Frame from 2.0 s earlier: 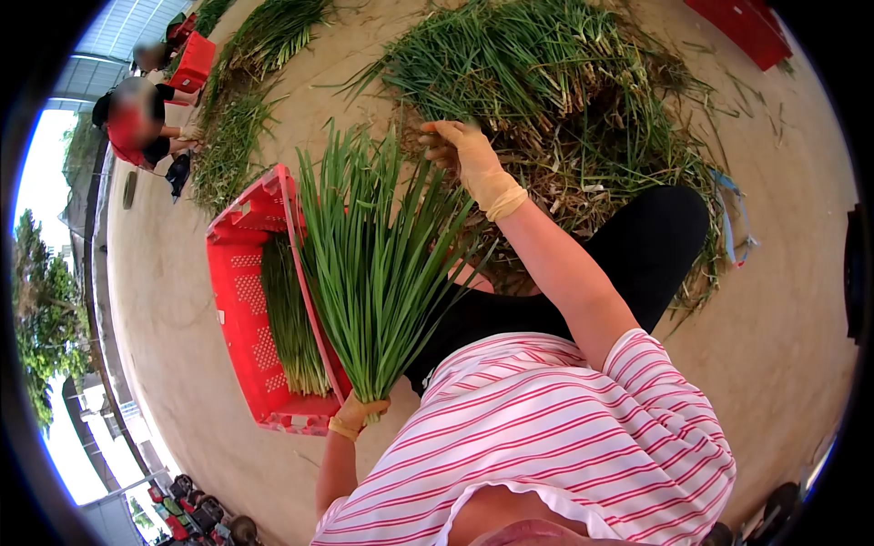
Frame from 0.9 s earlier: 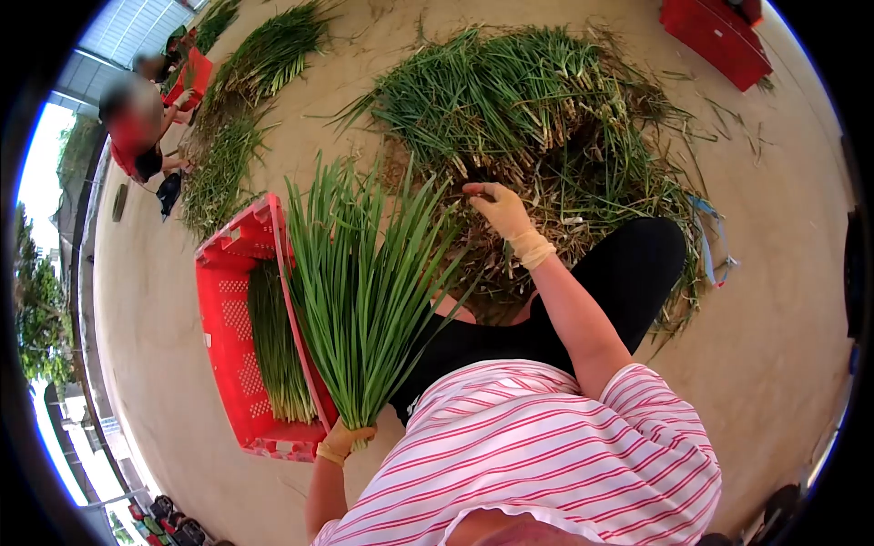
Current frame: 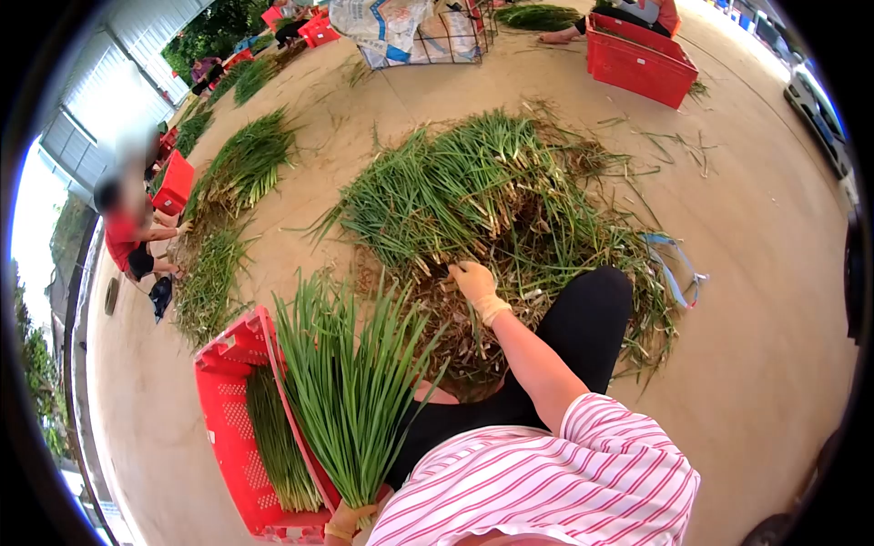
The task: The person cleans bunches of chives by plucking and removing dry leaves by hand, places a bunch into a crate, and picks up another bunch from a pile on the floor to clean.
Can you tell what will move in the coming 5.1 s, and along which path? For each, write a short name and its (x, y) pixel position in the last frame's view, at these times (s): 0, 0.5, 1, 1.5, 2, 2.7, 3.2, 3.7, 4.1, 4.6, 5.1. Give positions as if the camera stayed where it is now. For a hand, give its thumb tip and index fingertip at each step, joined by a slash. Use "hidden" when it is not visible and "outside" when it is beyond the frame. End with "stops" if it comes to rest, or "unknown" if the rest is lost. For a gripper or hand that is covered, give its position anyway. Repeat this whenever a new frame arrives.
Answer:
right hand: (454, 265)/(455, 272) (431, 282)/(426, 281) (451, 252)/(441, 262) (376, 351)/(373, 341) (389, 361)/(375, 356) (328, 356)/(325, 340) (418, 251)/(389, 257) (342, 328)/(344, 329) (350, 321)/(349, 322) (340, 308)/(338, 316) (344, 299)/(342, 300)

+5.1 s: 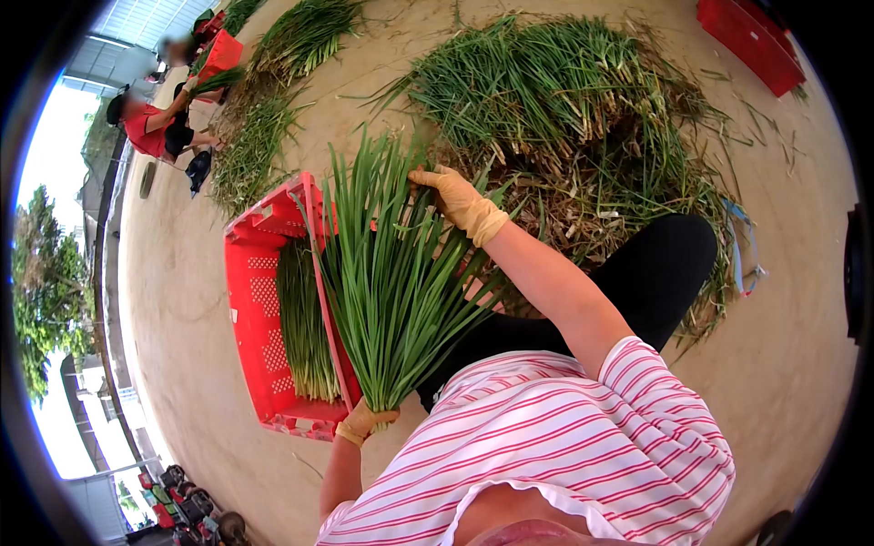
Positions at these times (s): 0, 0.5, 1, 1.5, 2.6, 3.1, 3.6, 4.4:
bunch of green chives: (386, 292) (388, 289) (388, 291) (385, 291) (388, 292) (388, 292) (388, 293) (402, 325)
left hand: (399, 415)/(397, 397) (399, 414)/(397, 396) (398, 414)/(397, 398) (398, 417)/(397, 398) (397, 417)/(395, 401) (398, 416)/(396, 401) (399, 415)/(396, 401) (374, 451)/(368, 437)
right hand: (414, 171)/(410, 172) (422, 168)/(419, 162) (425, 169)/(422, 167) (421, 181)/(413, 189) (387, 213)/(390, 218) (391, 208)/(387, 209) (395, 204)/(391, 210) (508, 161)/(503, 156)

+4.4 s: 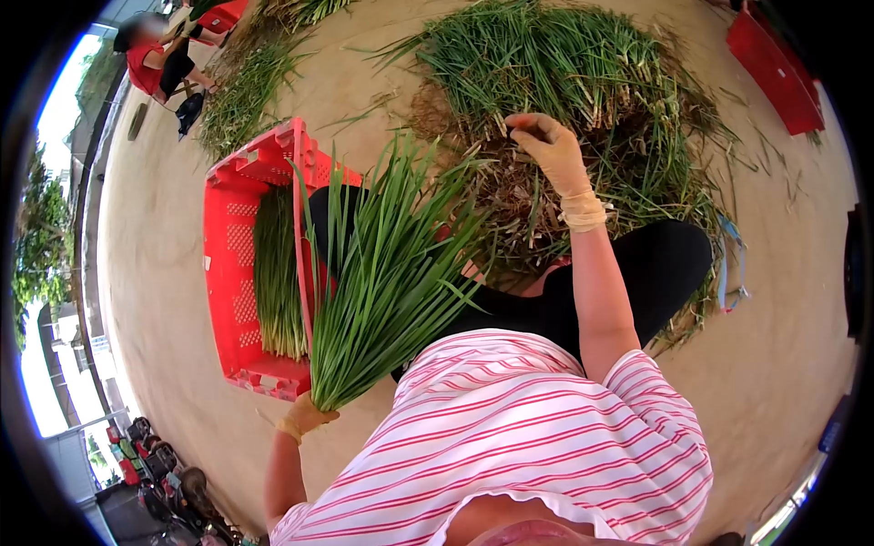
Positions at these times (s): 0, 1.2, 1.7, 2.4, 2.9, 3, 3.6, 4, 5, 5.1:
bunch of green chives: (378, 287) (385, 289) (383, 292) (382, 296) (291, 198) (266, 109) (509, 87) (437, 131) (443, 118) (444, 117)
left hand: (338, 416)/(333, 401) (339, 417)/(336, 395) (338, 417)/(334, 395) (338, 417)/(332, 395) (211, 322)/(194, 290) (168, 258)/(151, 223) (500, 201)/(459, 133) (430, 151)/(491, 125) (475, 167)/(481, 137) (482, 169)/(482, 140)
right hand: (518, 131)/(512, 125) (461, 144)/(454, 143) (463, 157)/(454, 153) (348, 178)/(344, 175) (578, 37)/(564, 39) (551, 97)/(540, 118) (495, 123)/(485, 124) (490, 222)/(470, 215) (477, 226)/(478, 199) (499, 198)/(503, 174)

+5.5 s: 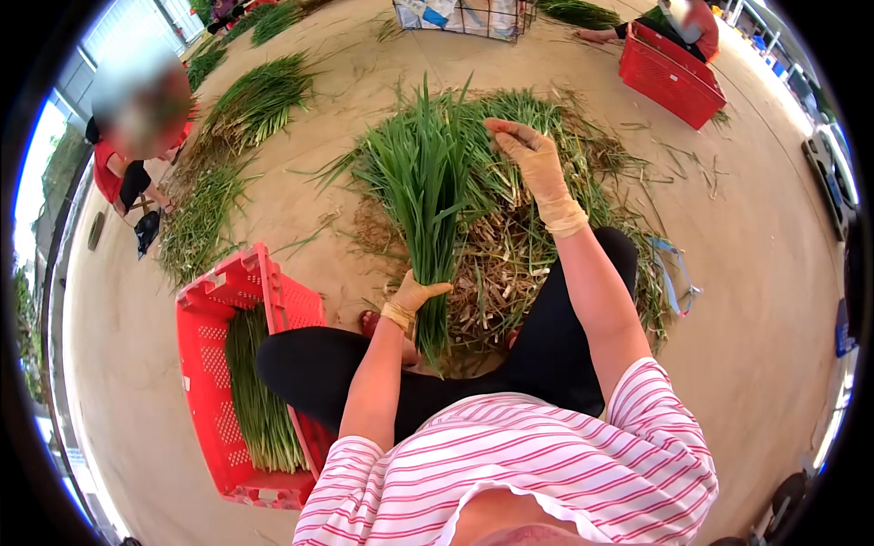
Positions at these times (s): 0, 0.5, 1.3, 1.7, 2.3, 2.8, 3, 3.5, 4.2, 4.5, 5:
bunch of green chives: (429, 225) (455, 235) (386, 231) (395, 232) (398, 229) (424, 229) (429, 229) (433, 227) (438, 225) (445, 229) (458, 228)
left hand: (450, 285)/(449, 261) (460, 299)/(464, 276) (419, 260)/(419, 253) (424, 246)/(411, 234) (427, 262)/(423, 244) (449, 280)/(447, 264) (452, 280)/(450, 268) (454, 280)/(452, 269) (456, 282)/(452, 269) (460, 284)/(456, 270) (465, 289)/(461, 273)
right hand: (502, 133)/(492, 119) (520, 125)/(509, 130) (477, 191)/(491, 159) (428, 290)/(421, 272) (446, 257)/(445, 238) (451, 148)/(447, 140) (461, 148)/(455, 153) (485, 139)/(477, 130) (471, 150)/(469, 140) (461, 147)/(452, 133) (466, 121)/(470, 116)

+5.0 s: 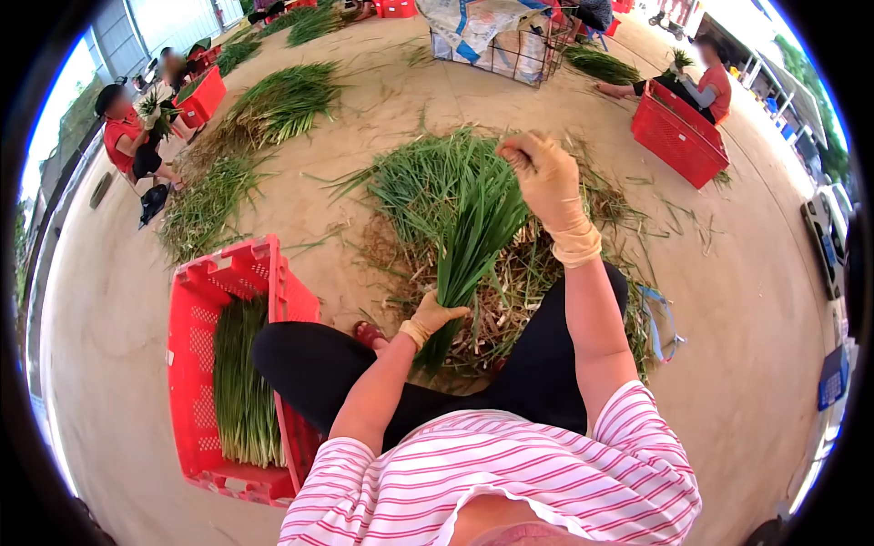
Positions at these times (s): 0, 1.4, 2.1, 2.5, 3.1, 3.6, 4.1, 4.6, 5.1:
bunch of green chives: (467, 253) (137, 320) (255, 384) (233, 387) stops
bunch of green chives with dry leaves: hidden hidden hidden (490, 214) (475, 206) (467, 194) (457, 216) (460, 233) (414, 244)
left hand: (466, 309)/(465, 294) (112, 320)/(109, 309) (242, 375)/(218, 376) (240, 270)/(231, 251) (327, 286)/(320, 249) (360, 268)/(370, 254) (461, 252)/(467, 257) (458, 308)/(458, 285) (436, 264)/(421, 251)
right hand: (502, 152)/(506, 149) (575, 195)/(577, 193) (512, 239)/(511, 233) (481, 256)/(504, 237) (466, 231)/(489, 229) (491, 206)/(488, 211) (470, 251)/(477, 237) (460, 234)/(450, 239) (423, 300)/(424, 274)

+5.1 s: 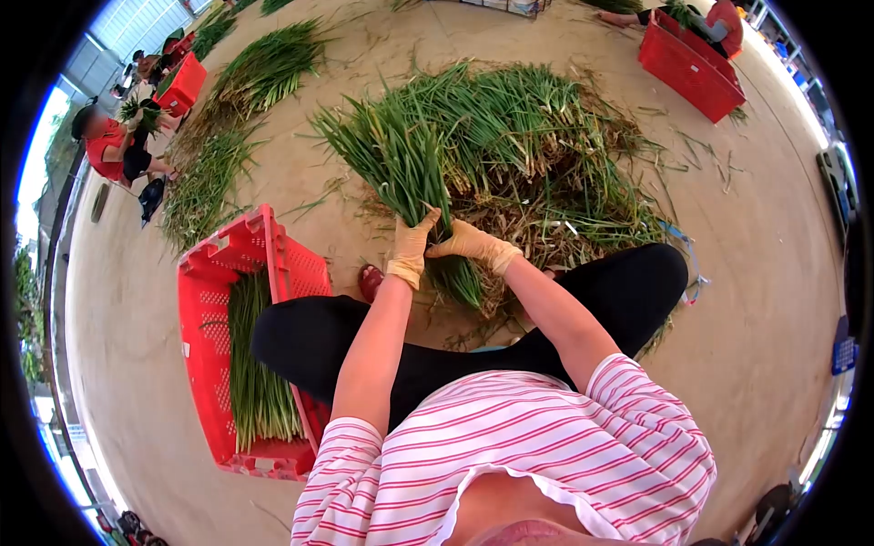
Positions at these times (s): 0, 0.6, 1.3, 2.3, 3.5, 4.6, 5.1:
bunch of green chives with dry leaves: (412, 191) (436, 190) (415, 181) (118, 203) (250, 73) (262, 219) (248, 231)
left hand: (438, 211)/(421, 198) (408, 207)/(433, 199) (428, 218)/(431, 211) (49, 202)/(56, 192) (153, 18)/(165, 21) (186, 204)/(190, 197) (181, 218)/(185, 212)
right hand: (428, 251)/(428, 222) (434, 242)/(432, 239) (422, 254)/(424, 242) (517, 178)/(510, 176) (438, 136)/(440, 131) (430, 191)/(431, 192) (547, 227)/(551, 221)

